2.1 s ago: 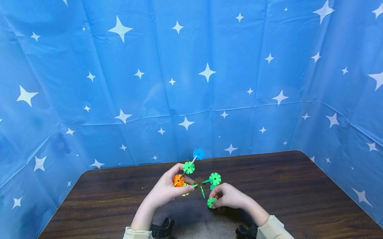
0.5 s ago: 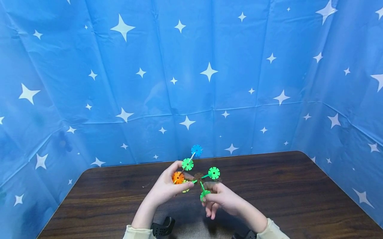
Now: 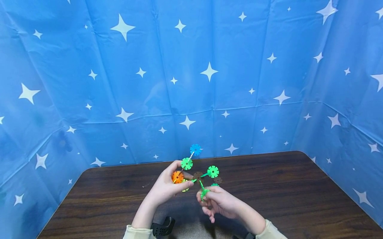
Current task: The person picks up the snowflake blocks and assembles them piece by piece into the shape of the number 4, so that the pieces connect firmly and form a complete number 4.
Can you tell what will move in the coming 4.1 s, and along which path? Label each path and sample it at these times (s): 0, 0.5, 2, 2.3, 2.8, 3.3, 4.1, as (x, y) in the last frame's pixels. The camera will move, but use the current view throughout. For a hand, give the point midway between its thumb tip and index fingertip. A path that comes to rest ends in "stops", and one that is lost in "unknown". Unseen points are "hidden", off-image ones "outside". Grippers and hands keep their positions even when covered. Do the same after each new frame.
right hand: (196, 194) (199, 191) (200, 188) (199, 185) (197, 185) (197, 187) (198, 188)

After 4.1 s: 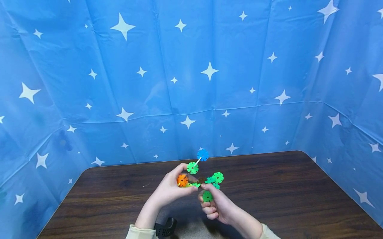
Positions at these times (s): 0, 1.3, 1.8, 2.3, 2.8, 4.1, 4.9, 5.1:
multicolored snowflake block assembly: (194, 184) (192, 183) (190, 184) (192, 189) (192, 189) (193, 189) (198, 168) (196, 169)
light green snowflake block: (208, 197) (205, 196) (203, 199) (205, 208) (205, 208) (206, 207) (210, 186) (209, 187)
left hand: (192, 176) (190, 174) (188, 175) (189, 175) (187, 173) (184, 168) (190, 164) (191, 163)
right hand: (198, 188) (194, 186) (199, 177) (197, 181) (197, 182) (198, 181) (203, 164) (202, 164)

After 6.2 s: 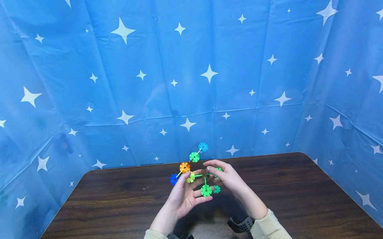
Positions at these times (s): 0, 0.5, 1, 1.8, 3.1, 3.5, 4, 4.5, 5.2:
brown snowflake block: hidden (218, 182) (218, 182) (221, 184) (201, 160) (199, 163) (200, 166) stops
right hand: (200, 163) (208, 157) (214, 173) (214, 178) (197, 155) (195, 157) (195, 159) (194, 160) (194, 167)

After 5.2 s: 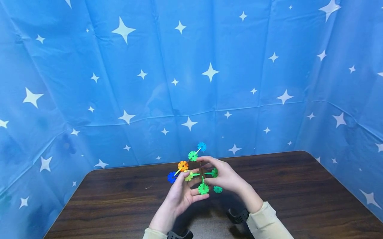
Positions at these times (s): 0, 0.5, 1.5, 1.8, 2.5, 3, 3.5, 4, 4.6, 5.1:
teal green snowflake block: (218, 189) (218, 189) (218, 189) (218, 189) (218, 189) (218, 189) (218, 189) (218, 190) (220, 186) (216, 158)
right hand: (196, 166) (196, 167) (196, 167) (197, 167) (205, 162) (212, 177) (210, 183) (212, 185) (214, 179) (209, 152)

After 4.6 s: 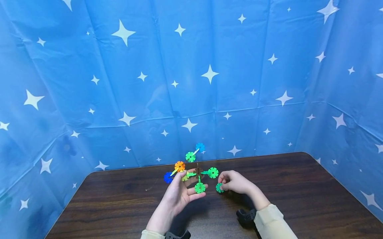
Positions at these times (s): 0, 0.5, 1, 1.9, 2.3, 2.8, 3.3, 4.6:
teal green snowflake block: (220, 188) (216, 159) (201, 154) (198, 158) (198, 159) (198, 159) (196, 158) (200, 155)
right hand: (214, 180) (209, 153) (197, 148) (191, 159) (192, 159) (191, 159) (193, 159) (194, 169)

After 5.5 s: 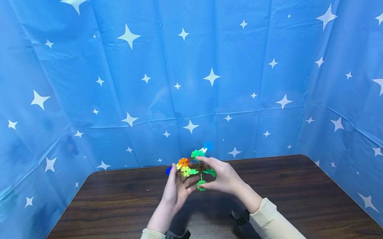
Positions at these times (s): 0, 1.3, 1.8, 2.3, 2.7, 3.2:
multicolored snowflake block assembly: (190, 170) (195, 176) (193, 184) (192, 189) stops
light green snowflake block: (201, 186) (209, 192) (205, 200) (203, 203) stops
brown snowflake block: (200, 163) (206, 170) (203, 179) (201, 185) stops
teal green snowflake block: (199, 155) (206, 161) (202, 173) (200, 180) stops
left hand: (179, 160) (176, 173) (174, 180) (173, 186) stops
right hand: (194, 168) (199, 172) (196, 179) (194, 183) stops

